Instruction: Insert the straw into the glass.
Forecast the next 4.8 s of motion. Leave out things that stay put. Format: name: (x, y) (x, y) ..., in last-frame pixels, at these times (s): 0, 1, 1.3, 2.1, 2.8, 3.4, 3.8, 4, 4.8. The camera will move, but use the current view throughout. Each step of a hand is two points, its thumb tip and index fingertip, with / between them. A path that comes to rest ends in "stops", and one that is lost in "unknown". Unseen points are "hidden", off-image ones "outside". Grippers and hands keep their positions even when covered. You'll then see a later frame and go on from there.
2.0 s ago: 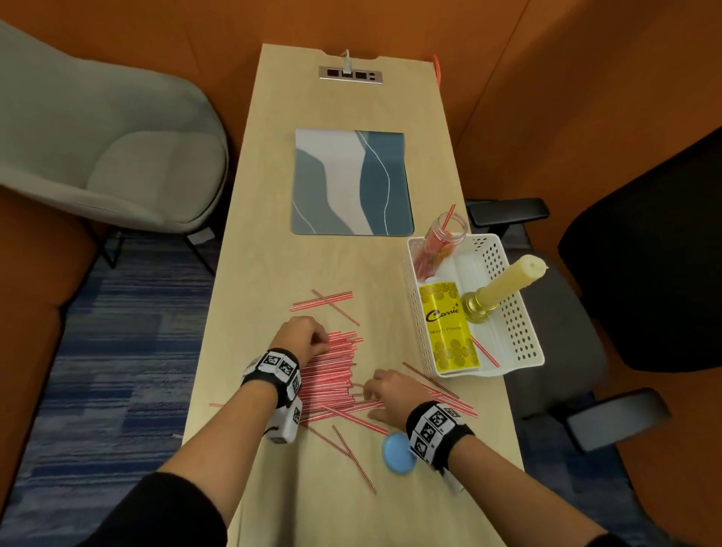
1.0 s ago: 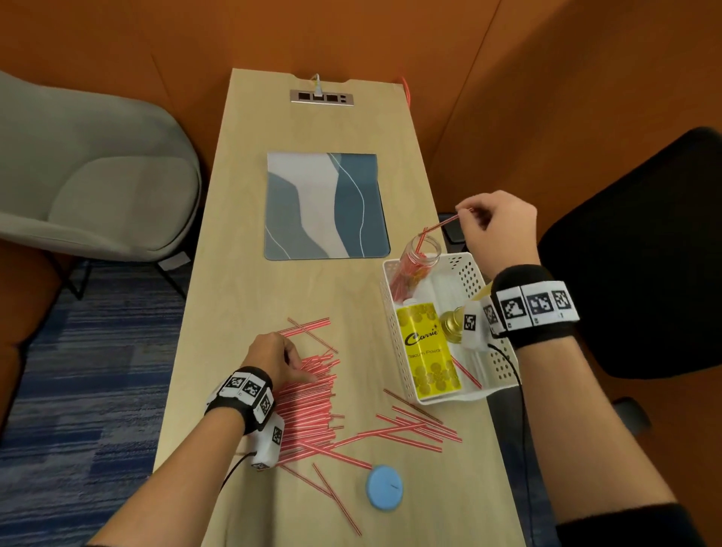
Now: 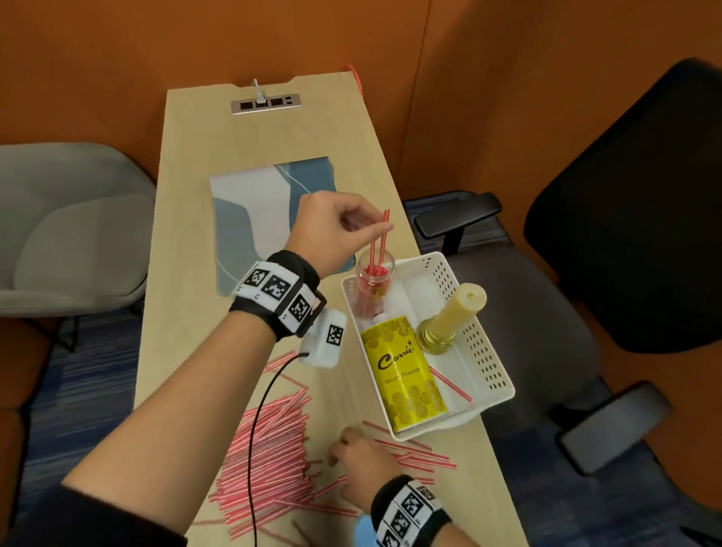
red striped straw: hidden (282, 416) (278, 412) (337, 230) hidden hidden hidden hidden hidden
red striped straw: hidden hidden hidden hidden hidden (313, 450) (337, 378) (396, 247) hidden
red striped straw: hidden hidden hidden hidden hidden hidden (273, 381) (266, 314) (379, 237)
left hand: (391, 225)/(382, 224) (269, 423)/(268, 418) (266, 414)/(266, 414) (339, 248)/(336, 242) (260, 384)/(272, 377) (253, 433)/(255, 429) (254, 401)/(257, 398) (265, 334)/(266, 334) (371, 253)/(373, 244)
right hand: (350, 479)/(332, 461) (346, 442)/(336, 436) (338, 385)/(331, 379) (383, 303)/(384, 305) (313, 483)/(304, 462) (327, 457)/(321, 454) (333, 390)/(333, 387) (383, 259)/(382, 252) (354, 404)/(349, 405)

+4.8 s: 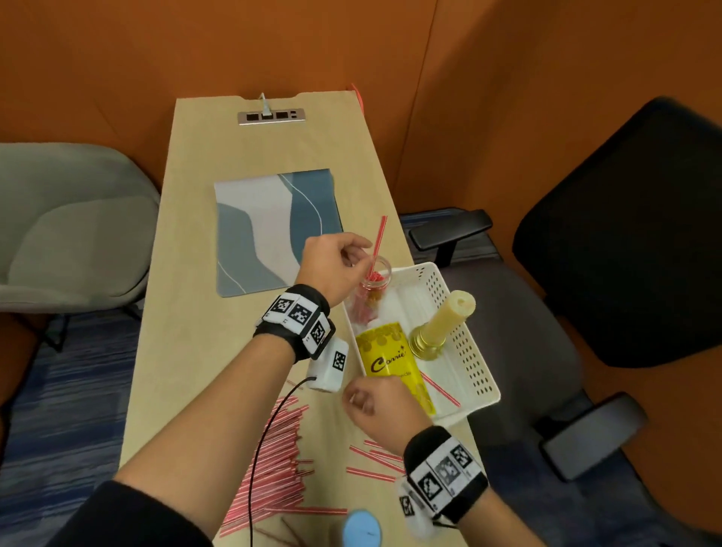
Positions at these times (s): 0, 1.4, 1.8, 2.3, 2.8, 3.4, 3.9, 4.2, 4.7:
red striped straw: hidden (283, 459) (337, 356) hidden hidden hidden hidden hidden hidden
red striped straw: hidden hidden (275, 309) (360, 248) (364, 247) hidden hidden hidden hidden
red striped straw: hidden hidden hidden hidden hidden hidden hidden (286, 466) (298, 450)
red striped straw: hidden hidden hidden hidden hidden hidden (256, 409) (261, 410) (281, 322)
left hand: (369, 259)/(371, 250) (227, 425)/(233, 427) (249, 346)/(252, 342) (318, 264)/(327, 256) (341, 223)/(363, 209) (310, 319)/(309, 300) (239, 430)/(238, 423) (236, 426)/(239, 426) (262, 342)/(268, 335)
right hand: (348, 401)/(343, 403) (307, 454)/(302, 452) (348, 328)/(349, 326) (388, 248)/(393, 228) (406, 287)/(406, 262) (312, 427)/(311, 428) (295, 461)/(290, 449) (302, 461)/(302, 456) (318, 443)/(315, 444)

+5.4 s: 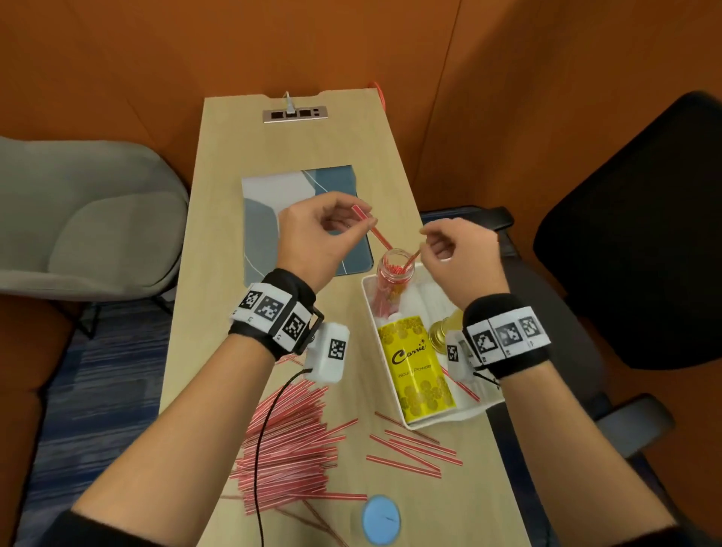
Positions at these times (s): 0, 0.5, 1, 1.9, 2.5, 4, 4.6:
red striped straw: (373, 228) (397, 262) hidden hidden hidden hidden hidden
red striped straw: hidden hidden hidden hidden hidden (316, 438) (331, 398)
red striped straw: hidden hidden hidden hidden hidden (273, 396) (286, 363)
left hand: (372, 222)/(366, 213) (403, 257)/(402, 252) (353, 298)/(349, 280) (292, 406)/(292, 405) (326, 251)/(314, 231) (275, 415)/(272, 405) (269, 380)/(276, 356)
right hand: (428, 245)/(423, 230) (381, 416)/(375, 416) (395, 446)/(375, 424) (363, 429)/(353, 424) (421, 218)/(416, 207) (334, 429)/(337, 429) (351, 391)/(349, 384)

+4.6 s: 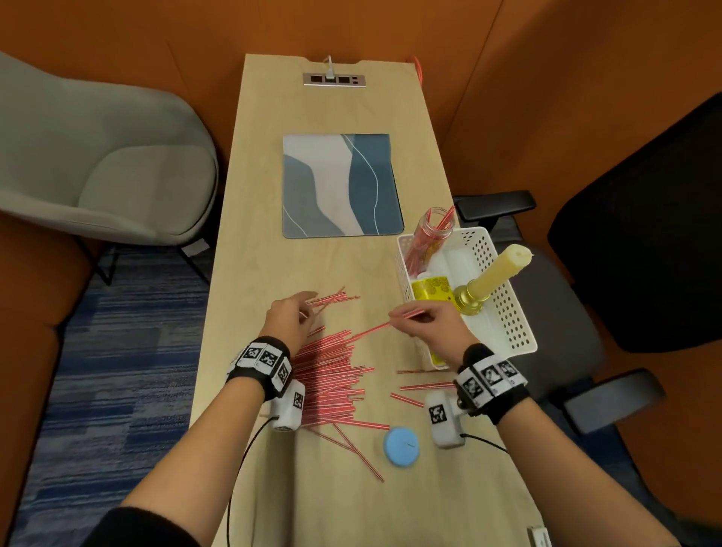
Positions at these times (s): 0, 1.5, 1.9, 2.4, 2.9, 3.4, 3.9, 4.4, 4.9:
red striped straw: hidden hidden hidden (358, 356) (371, 349) (499, 170) hidden hidden hidden
red striped straw: hidden hidden (305, 337) (318, 318) (367, 228) (444, 202) hidden hidden hidden
red striped straw: hidden hidden hidden hidden hidden hidden hidden (326, 336) (314, 324)
left hand: (310, 316)/(317, 297) (379, 260)/(380, 250) (301, 352)/(297, 345) (300, 330)/(304, 331) (368, 219)/(367, 205) (451, 196)/(453, 178) (345, 265)/(349, 259) (318, 346)/(315, 342) (308, 327)/(313, 325)
right hand: (394, 324)/(393, 317) (377, 359)/(369, 350) (360, 374)/(357, 370) (367, 358)/(367, 367) (384, 335)/(385, 336) (537, 147)/(527, 157) (453, 207)/(452, 204) (373, 375)/(368, 369) (378, 368)/(373, 366)

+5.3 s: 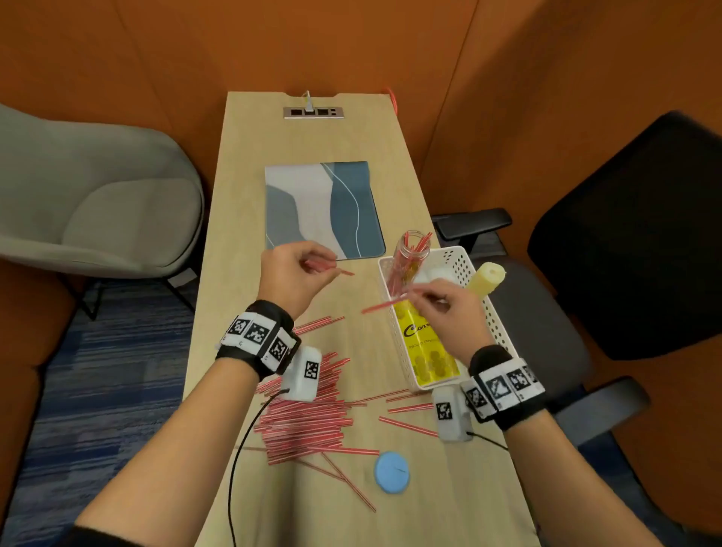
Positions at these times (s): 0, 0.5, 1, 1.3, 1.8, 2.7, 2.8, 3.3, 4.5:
red striped straw: (386, 303) (427, 236) hidden hidden hidden hidden hidden hidden hidden
red striped straw: (332, 268) (391, 189) hidden hidden hidden hidden hidden hidden hidden
red striped straw: hidden hidden hidden hidden hidden (448, 226) (459, 200) hidden hidden
red striped straw: hidden hidden hidden hidden (298, 375) (345, 287) (361, 254) (419, 214) hidden
left hand: (338, 273)/(334, 264) (395, 185)/(404, 178) (418, 234)/(406, 215) (308, 345)/(315, 338) (292, 385)/(291, 382) (340, 277)/(339, 264) (357, 244)/(354, 232) (417, 200)/(422, 188) (277, 381)/(282, 382)
right hand: (410, 299)/(404, 293) (434, 215)/(430, 213) (435, 282)/(430, 283) (350, 398)/(346, 389) (346, 409)/(343, 408) (447, 216)/(440, 230) (470, 175)/(458, 195) (440, 244)/(440, 251) (343, 404)/(343, 403)

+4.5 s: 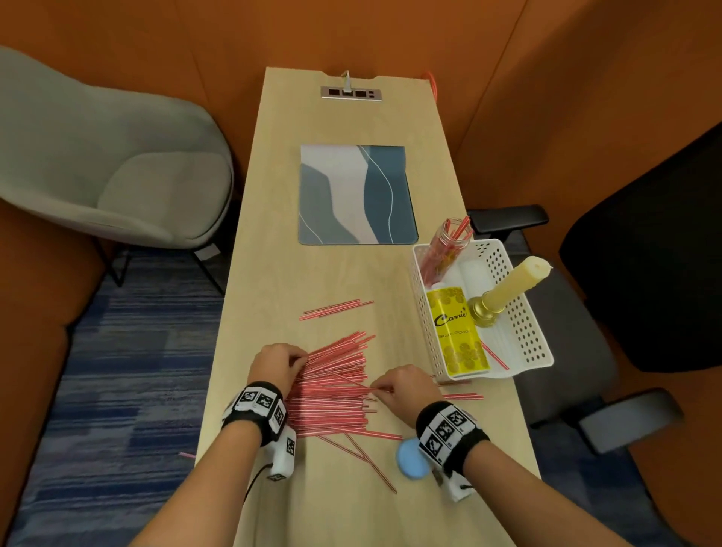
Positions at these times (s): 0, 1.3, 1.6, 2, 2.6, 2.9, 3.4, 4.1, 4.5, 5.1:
red striped straw: (327, 348) (463, 179) (478, 203) hidden hidden hidden hidden hidden hidden hidden
red striped straw: hidden hidden hidden hidden hidden (379, 369) (481, 204) hidden hidden hidden
red striped straw: hidden hidden hidden hidden hidden (325, 336) (362, 298) (479, 194) hidden hidden
left hand: (307, 357)/(310, 359) (471, 161)/(471, 157) (492, 187)/(489, 178) (378, 278)/(378, 263) (316, 355)/(319, 353) (316, 340)/(318, 338) (353, 296)/(358, 291) (479, 184)/(486, 176) (413, 261)/(416, 243) (316, 351)/(316, 349)
right hand: (372, 386)/(370, 385) (489, 209)/(489, 205) (489, 268)/(486, 273) (385, 371)/(381, 366) (375, 381)/(367, 383) (399, 363)/(387, 361) (509, 188)/(518, 169) (478, 270)/(475, 268) (384, 393)/(380, 377) (386, 384)/(382, 383)

